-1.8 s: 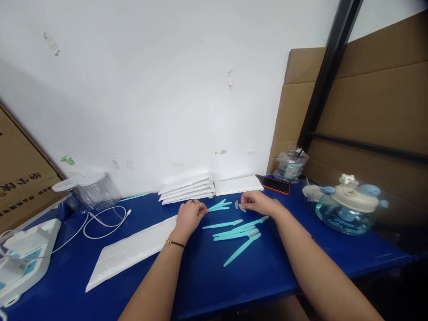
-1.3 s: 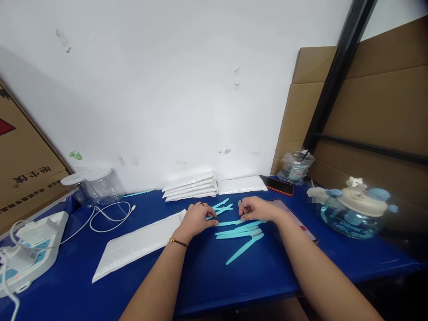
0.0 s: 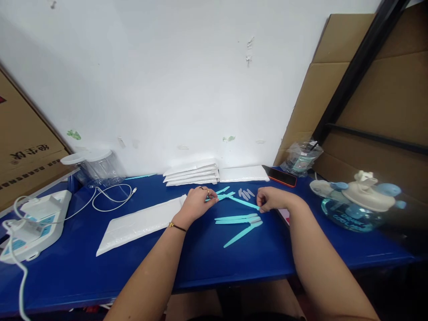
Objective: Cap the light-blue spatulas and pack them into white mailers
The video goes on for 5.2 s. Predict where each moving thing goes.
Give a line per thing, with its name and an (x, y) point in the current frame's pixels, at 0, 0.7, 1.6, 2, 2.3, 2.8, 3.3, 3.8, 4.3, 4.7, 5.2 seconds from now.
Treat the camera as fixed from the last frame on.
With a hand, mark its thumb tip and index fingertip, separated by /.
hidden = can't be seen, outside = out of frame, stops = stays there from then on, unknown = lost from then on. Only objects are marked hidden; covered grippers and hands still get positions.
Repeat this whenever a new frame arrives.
light-blue spatula: (241, 202) (228, 197) (216, 197) hidden hidden hidden hidden hidden hidden hidden hidden
light-blue spatula: (235, 218) (235, 218) (235, 218) (228, 209) (218, 205) (219, 205) hidden hidden hidden hidden hidden
light-blue spatula: hidden hidden (239, 221) (239, 221) (239, 221) (240, 221) (230, 214) (218, 205) hidden hidden hidden
light-blue spatula: (237, 221) (237, 221) (237, 221) (237, 221) (237, 221) (237, 221) (237, 221) (237, 221) (237, 209) (223, 199) hidden
left hand: (218, 200)/(218, 199) (213, 199)/(211, 205) (207, 201)/(207, 197) (222, 211)/(220, 210) (210, 198)/(208, 202) (212, 202)/(213, 196) (225, 216)/(222, 215) (212, 200)/(209, 196) (224, 210)/(221, 211) (212, 198)/(209, 202) (231, 220)/(227, 216)
right hand: (262, 213)/(261, 208) (246, 204)/(245, 202) (249, 202)/(248, 201) (241, 212)/(243, 211) (246, 199)/(247, 200) (255, 222)/(253, 216) (241, 217)/(242, 215) (247, 200)/(247, 199) (246, 205)/(245, 205) (246, 199)/(246, 199) (254, 228)/(251, 223)

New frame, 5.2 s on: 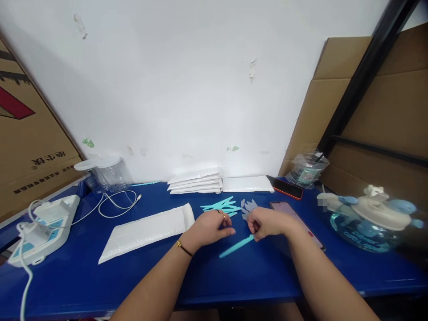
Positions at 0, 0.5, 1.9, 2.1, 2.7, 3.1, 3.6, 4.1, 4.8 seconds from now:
light-blue spatula: (239, 244) (225, 211) hidden hidden hidden hidden hidden hidden hidden
light-blue spatula: hidden hidden (228, 212) (234, 228) (225, 234) stops
light-blue spatula: hidden hidden hidden hidden (223, 207) (224, 203) (228, 214) (234, 228) (234, 228)
left hand: (234, 232)/(230, 228) (215, 208)/(215, 214) (222, 215)/(221, 220) (227, 232)/(225, 232) (213, 212)/(212, 211) (210, 204)/(210, 206) (218, 216)/(215, 218) (217, 221)/(217, 220) (220, 210)/(218, 214)
right hand: (259, 242)/(255, 236) (254, 213)/(254, 213) (239, 214)/(237, 214) (244, 219)/(243, 221) (247, 214)/(247, 216) (247, 203)/(245, 203) (243, 215)/(239, 215) (256, 214)/(255, 213) (248, 203)/(247, 201)

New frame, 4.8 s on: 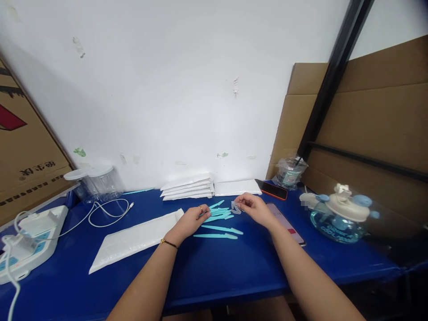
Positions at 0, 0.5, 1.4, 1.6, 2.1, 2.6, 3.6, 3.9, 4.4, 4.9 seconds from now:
light-blue spatula: (217, 211) (219, 211) (214, 232) stops
light-blue spatula: hidden hidden hidden hidden (217, 211) (219, 210) (221, 226) stops
right hand: (237, 205)/(235, 204) (234, 210)/(231, 209) (244, 208)/(241, 208) (237, 212)/(235, 212) (239, 213)/(237, 214) (232, 210)/(232, 211) (239, 212)/(239, 212) (241, 197)/(242, 197) (237, 197)/(236, 199) (233, 203)/(232, 206)

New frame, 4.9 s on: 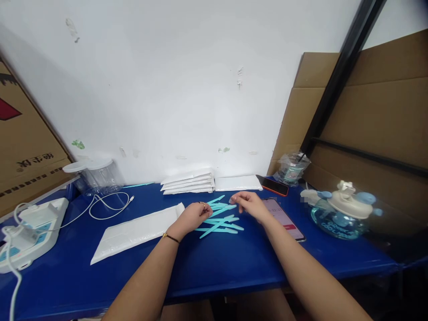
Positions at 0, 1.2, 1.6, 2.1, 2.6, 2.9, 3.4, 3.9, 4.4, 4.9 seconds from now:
light-blue spatula: hidden (217, 205) (219, 207) (219, 215) hidden hidden hidden hidden hidden hidden
left hand: (211, 213)/(210, 218) (209, 208)/(207, 208) (212, 210)/(210, 210) (211, 212)/(211, 210) (208, 213)/(209, 214) (209, 211)/(208, 216) (210, 212)/(211, 216) (210, 208)/(210, 206) (209, 211)/(208, 211) (211, 212)/(209, 213)
right hand: (233, 198)/(232, 201) (235, 194)/(238, 194) (228, 203)/(232, 203) (247, 199)/(247, 199) (240, 205)/(237, 208) (237, 207)/(234, 209) (230, 209)/(228, 213) (253, 198)/(252, 197) (239, 207)/(234, 208) (235, 210)/(232, 211)

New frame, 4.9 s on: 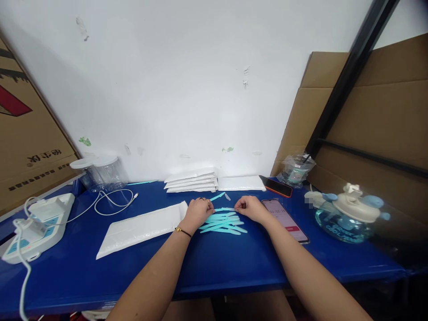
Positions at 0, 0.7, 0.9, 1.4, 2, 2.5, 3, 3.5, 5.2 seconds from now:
light-blue spatula: (223, 210) (215, 216) (215, 216) (215, 216) hidden hidden hidden hidden hidden
light-blue spatula: (218, 196) (215, 198) (217, 205) (218, 206) hidden hidden hidden hidden hidden
bundle of light-blue spatulas: hidden hidden hidden hidden (225, 223) (223, 228) (224, 230) (227, 211) (244, 256)
left hand: (214, 211)/(213, 212) (205, 206)/(207, 206) (203, 207)/(207, 205) (203, 207)/(208, 208) (220, 234)/(222, 217) (222, 235)/(223, 226) (229, 239)/(225, 227) (240, 213)/(233, 215) (260, 266)/(250, 253)
right hand: (238, 209)/(235, 211) (232, 200)/(230, 200) (235, 203)/(233, 202) (231, 205)/(229, 204) (226, 237)/(221, 208) (227, 235)/(225, 226) (232, 238)/(226, 226) (243, 216)/(237, 215) (249, 264)/(228, 239)

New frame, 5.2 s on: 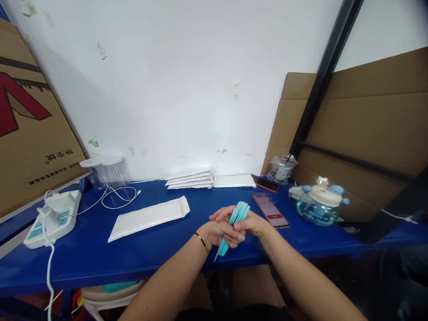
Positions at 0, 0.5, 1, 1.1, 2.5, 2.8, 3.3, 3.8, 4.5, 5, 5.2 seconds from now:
white bubble mailer: (148, 218) (144, 218) (188, 191) (202, 184) (214, 186) (215, 188) (212, 185) (216, 184) (232, 183) (236, 176) (232, 178)
bundle of light-blue spatulas: (233, 227) (250, 202) (241, 171) (238, 157) (216, 159) (216, 162) hidden hidden hidden hidden hidden
left hand: (245, 236)/(239, 228) (185, 226)/(184, 194) (193, 201)/(191, 181) (206, 194)/(201, 173) (223, 197)/(199, 172) (225, 203)/(196, 175) (219, 201)/(192, 178) (216, 203)/(211, 180) (207, 198)/(207, 187) (191, 192)/(192, 187) (190, 194)/(193, 190)
right hand: (235, 227)/(221, 215) (241, 194)/(243, 197) (239, 155)/(239, 159) (237, 140)/(237, 145) (207, 165)/(206, 159) (212, 155)/(206, 158) (215, 170)/(215, 159) (225, 171)/(223, 160) (245, 165)/(249, 168) (252, 170)/(252, 173) (246, 172)/(248, 172)

